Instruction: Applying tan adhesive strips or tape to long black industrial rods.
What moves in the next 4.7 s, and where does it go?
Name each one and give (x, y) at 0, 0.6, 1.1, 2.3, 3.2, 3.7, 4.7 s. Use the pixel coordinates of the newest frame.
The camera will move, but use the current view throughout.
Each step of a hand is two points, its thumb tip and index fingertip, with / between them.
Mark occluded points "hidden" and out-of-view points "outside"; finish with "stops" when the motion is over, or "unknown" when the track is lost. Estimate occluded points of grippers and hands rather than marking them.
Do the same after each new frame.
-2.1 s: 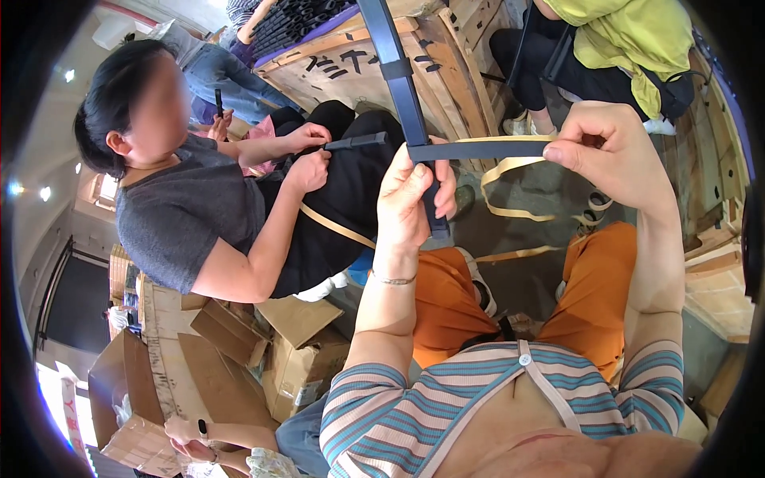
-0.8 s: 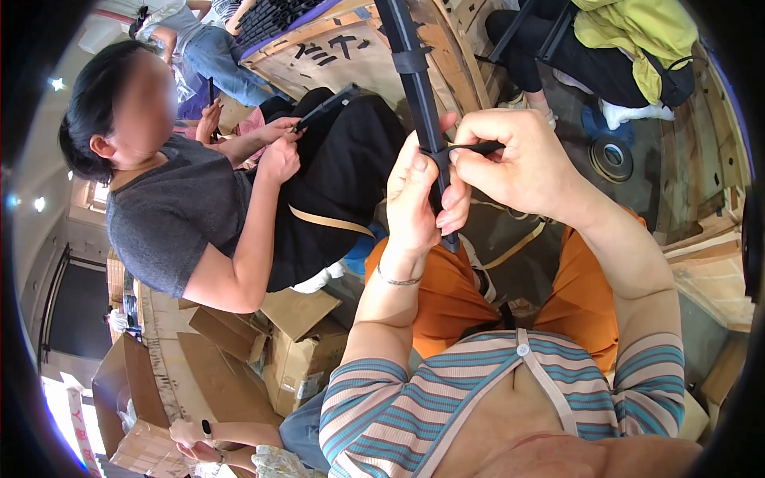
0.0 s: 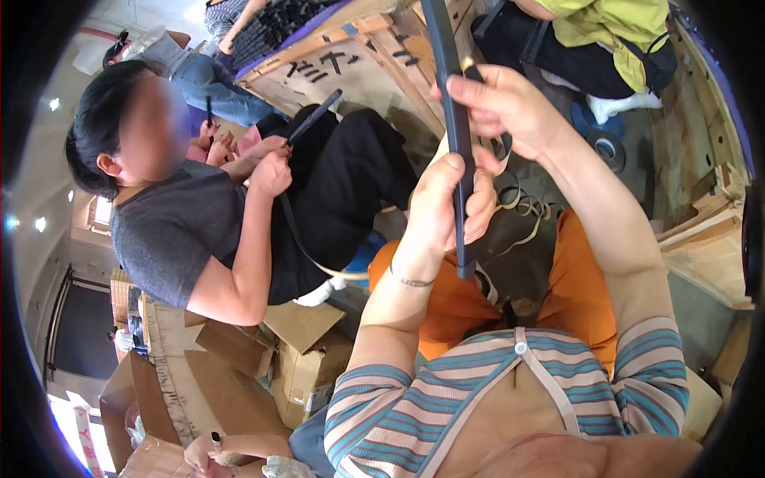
long black rod: (452, 96) (428, 42) (456, 49) outside outside outside (272, 1)
black adhesive strip with tan backing: (484, 102) (468, 96) (483, 86) (485, 128) (496, 154) (503, 157) (512, 167)
left hand: (448, 151)/(494, 160) (484, 149)/(492, 156) (450, 145)/(479, 155) (330, 37)/(342, 35) outside outside outside/(304, 1)
right hand: (450, 84)/(434, 100) (446, 96)/(439, 108) (461, 86)/(447, 94) (486, 147)/(483, 150) (506, 167)/(506, 175) (518, 173)/(513, 178) (521, 181)/(517, 185)

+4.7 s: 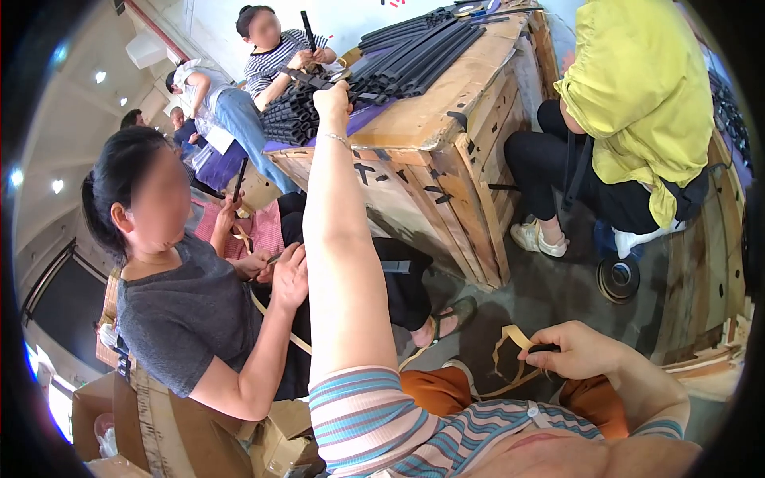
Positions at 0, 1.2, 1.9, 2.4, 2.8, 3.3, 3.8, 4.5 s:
long black rod: hidden hidden (416, 62) (424, 87) (481, 193) (426, 244) (490, 277) (478, 267)
black adhesive strip with tan backing: (524, 342) (512, 349) (501, 348) (520, 329) (543, 293) (544, 283) (528, 301) (538, 233)
left hand: (346, 83)/(342, 87) (370, 71)/(362, 72) (418, 80)/(414, 88) (405, 151)/(414, 137) (487, 259)/(484, 226) (424, 263)/(454, 267) (490, 282)/(511, 282) (488, 275)/(505, 270)
right hand: (529, 360)/(525, 357) (521, 370)/(518, 363) (508, 361)/(509, 358) (527, 350)/(529, 351) (555, 294)/(552, 306) (563, 286)/(567, 298) (536, 306)/(538, 316) (565, 245)/(566, 251)

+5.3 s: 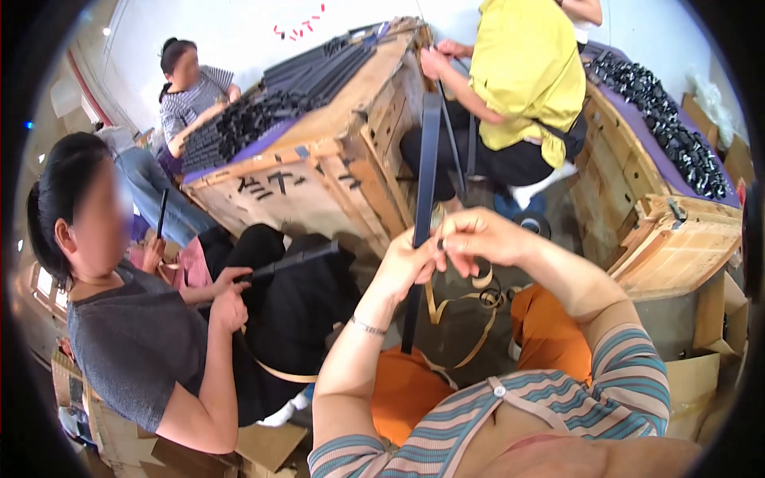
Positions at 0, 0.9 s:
black adhesive strip with tan backing: (438, 245) (455, 209)
left hand: (437, 236)/(441, 239) (422, 229)/(442, 243)
right hand: (446, 240)/(448, 253) (465, 196)/(474, 207)

